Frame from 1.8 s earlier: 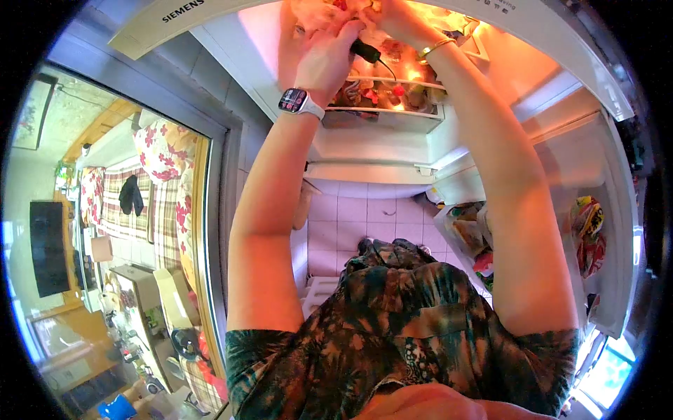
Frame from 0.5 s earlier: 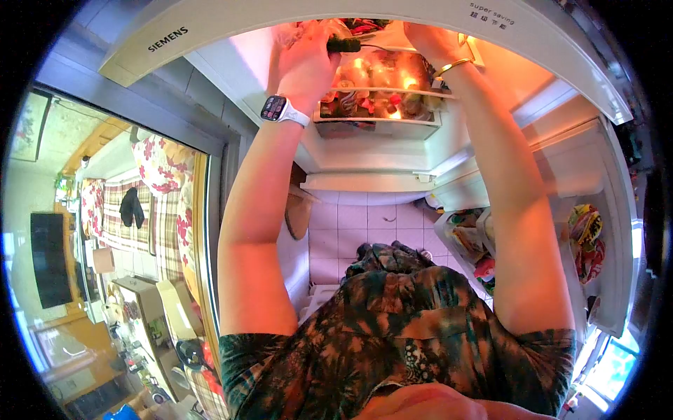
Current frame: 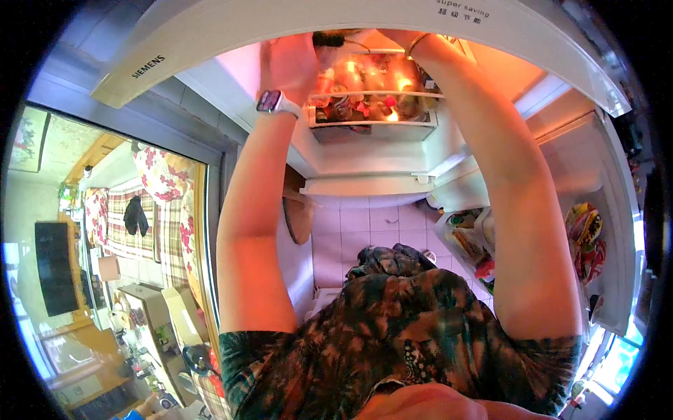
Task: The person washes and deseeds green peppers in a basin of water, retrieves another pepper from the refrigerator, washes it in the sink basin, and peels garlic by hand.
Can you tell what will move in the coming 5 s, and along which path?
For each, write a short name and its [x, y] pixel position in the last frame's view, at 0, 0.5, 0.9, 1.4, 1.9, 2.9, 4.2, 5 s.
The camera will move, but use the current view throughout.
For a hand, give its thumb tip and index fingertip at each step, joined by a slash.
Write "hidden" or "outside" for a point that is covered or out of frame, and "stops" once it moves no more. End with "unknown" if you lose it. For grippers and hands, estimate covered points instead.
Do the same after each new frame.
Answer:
slender green peppers: [328, 40] [346, 63] [337, 57] [346, 54] [348, 49] [347, 52] [344, 63] [356, 32]
left hand: [317, 47]/[307, 27] [333, 61]/[338, 38] [336, 61]/[329, 34] [336, 54]/[338, 27] [342, 47]/[339, 27] [335, 46]/[337, 31] [330, 60]/[337, 38] [371, 34]/[349, 17]
right hand: [370, 5]/outside [391, 5]/outside [359, 8]/outside [363, 5]/outside [384, 6]/outside [382, 8]/outside [365, 11]/outside [379, 17]/[380, 3]

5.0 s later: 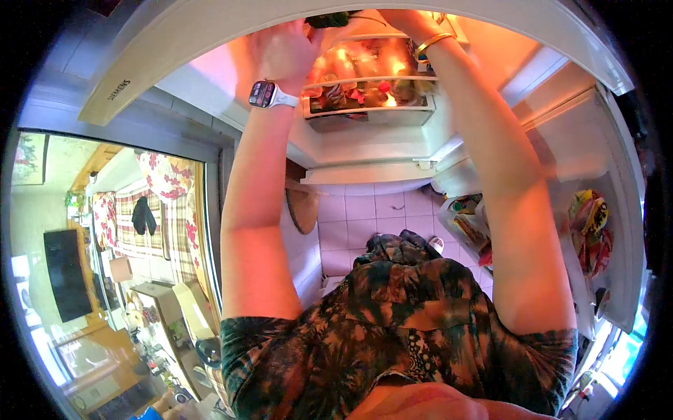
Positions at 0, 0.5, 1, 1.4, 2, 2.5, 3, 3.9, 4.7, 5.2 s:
slender green peppers: [328, 20] [346, 16] [270, 104] [218, 186] [274, 204] [304, 189] [301, 212] [340, 251] [364, 255] [365, 256]
large green pepper: hidden hidden [269, 67] [220, 138] [278, 188] [310, 181] hidden hidden hidden hidden
thin plastic produce bag: [265, 40] [262, 41] [320, 44] [290, 37] [292, 17] [304, 18] [304, 18] hidden hidden hidden
purple peel scrap: hidden hidden hidden hidden hidden hidden [352, 96] [368, 198] [397, 219] [407, 228]
left hand: [343, 20]/[320, 5] [334, 21]/[318, 6] [273, 82]/[245, 65] [212, 169]/[188, 149] [269, 196]/[265, 183] [302, 184]/[296, 172] [300, 213]/[292, 200] [338, 250]/[333, 247] [363, 256]/[359, 255] [365, 257]/[361, 255]
right hand: [356, 2]/outside outside [335, 48]/[354, 13] [279, 41]/[272, 9] [274, 12]/outside [339, 6]/outside [352, 98]/[358, 96] [374, 195]/[372, 190] [399, 218]/[397, 215] [405, 227]/[404, 221]

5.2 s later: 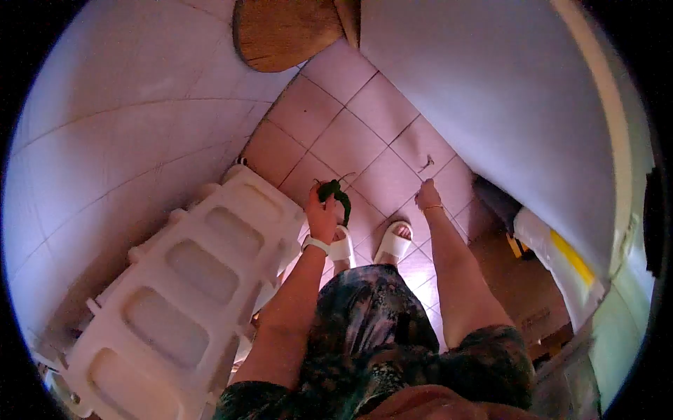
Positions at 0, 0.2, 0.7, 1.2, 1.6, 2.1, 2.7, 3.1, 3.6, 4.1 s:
slender green peppers: [333, 192] [341, 195] [334, 196] [364, 221] [416, 298] outside outside outside outside outside
purple peel scrap: [425, 204] [420, 207] [409, 174] [423, 272] [430, 342] [429, 397] outside hidden hidden hidden
small pepper stem: [427, 163] [427, 163] [426, 159] [432, 265] [438, 335] hidden hidden hidden hidden hidden
left hand: [331, 192]/[328, 183] [335, 195]/[331, 185] [331, 194]/[326, 187] [362, 222]/[357, 210] [412, 303]/[412, 287] outside outside outside outside outside
right hand: [416, 194]/[423, 184] [415, 200]/[429, 187] [411, 173]/[414, 163] [422, 267]/[423, 270] [432, 339]/[432, 341] outside/[501, 417] outside unknown

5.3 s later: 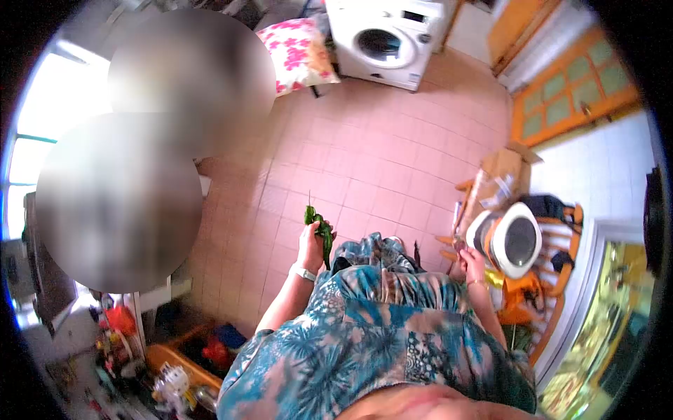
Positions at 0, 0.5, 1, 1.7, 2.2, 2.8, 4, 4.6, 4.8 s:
slender green peppers: [320, 226] [228, 213] [194, 101] [166, 49] [182, 30] [189, 33] hidden [194, 33] [193, 31]
purple peel scrap: [459, 246] [335, 105] [287, 57] [226, 41] hidden hidden hidden hidden hidden
left hand: [314, 222]/[318, 220] [221, 207]/[225, 206] [191, 100]/[193, 101] [165, 48]/[168, 47] [183, 29]/[185, 28] [191, 31]/[192, 32] [204, 51]/[205, 53] [194, 30]/[189, 34] [194, 31]/[191, 33]
right hand: [462, 250]/[461, 250] [337, 107]/[338, 107] [287, 59]/[288, 60] [226, 42]/[226, 42] [229, 33]/[229, 33] [199, 32]/[201, 32] [207, 46]/[209, 46] [196, 32]/[199, 32] [192, 30]/[195, 31]

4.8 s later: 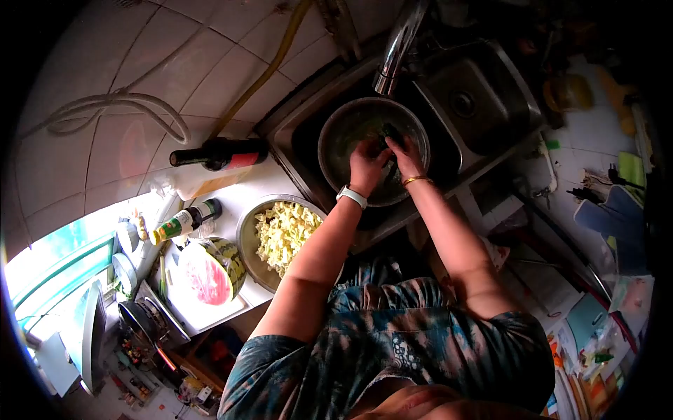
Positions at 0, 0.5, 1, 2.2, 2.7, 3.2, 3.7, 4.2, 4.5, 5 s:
slender green peppers: [387, 136] [388, 152] [390, 158] [369, 147] [377, 147] [377, 120] [364, 114] [350, 133] [369, 123] [367, 128]
left hand: [387, 152]/[377, 137] [386, 166]/[381, 155] [360, 175]/[363, 170] [355, 148]/[367, 151] [368, 151]/[370, 144] [372, 111]/[377, 104] [368, 118]/[367, 110] [365, 132]/[366, 127] [360, 126]/[378, 123] [375, 134]/[372, 128]
right hand: [387, 141]/[391, 130] [385, 141]/[389, 136] [393, 152]/[392, 145] [371, 151]/[373, 142] [379, 158]/[382, 133] [404, 90]/[400, 75] [361, 105]/[368, 96] [355, 110]/[362, 101] [362, 116]/[368, 106] [365, 118]/[369, 116]

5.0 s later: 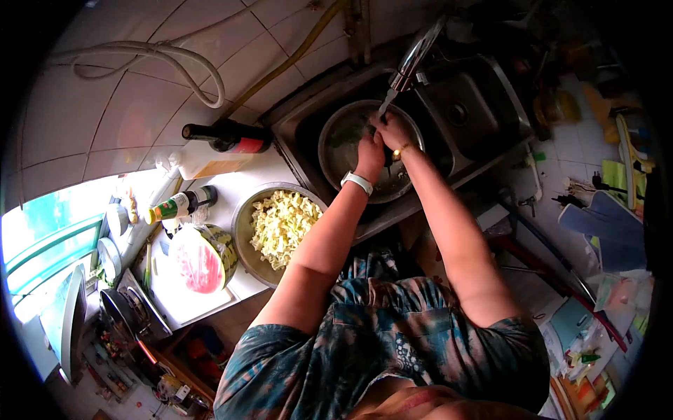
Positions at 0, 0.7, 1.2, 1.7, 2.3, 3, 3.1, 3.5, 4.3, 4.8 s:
slender green peppers: [368, 128] [361, 140] [378, 153] [361, 143] [290, 220] [273, 226] stops
chrome faucet handle: [422, 78] [422, 78] [422, 78] [422, 78] [422, 78] [422, 78] [422, 78] [422, 78] [407, 87] hidden
left hand: [378, 132]/[374, 128] [371, 139]/[362, 131] [366, 129]/[377, 128] [347, 156]/[349, 132] [304, 210]/[289, 181] [370, 155]/[362, 140] [372, 157]/[362, 137] [368, 154]/[359, 137] [364, 192]/[346, 155] [371, 186]/[350, 145]
right hand: [369, 117]/[373, 115] [363, 110]/[365, 117] [370, 150]/[369, 145] [375, 139]/[374, 133] [370, 141]/[370, 139] [358, 132]/[362, 131] [360, 125]/[361, 130] [366, 130]/[360, 131] [392, 103]/[394, 97] [365, 168]/[369, 161]

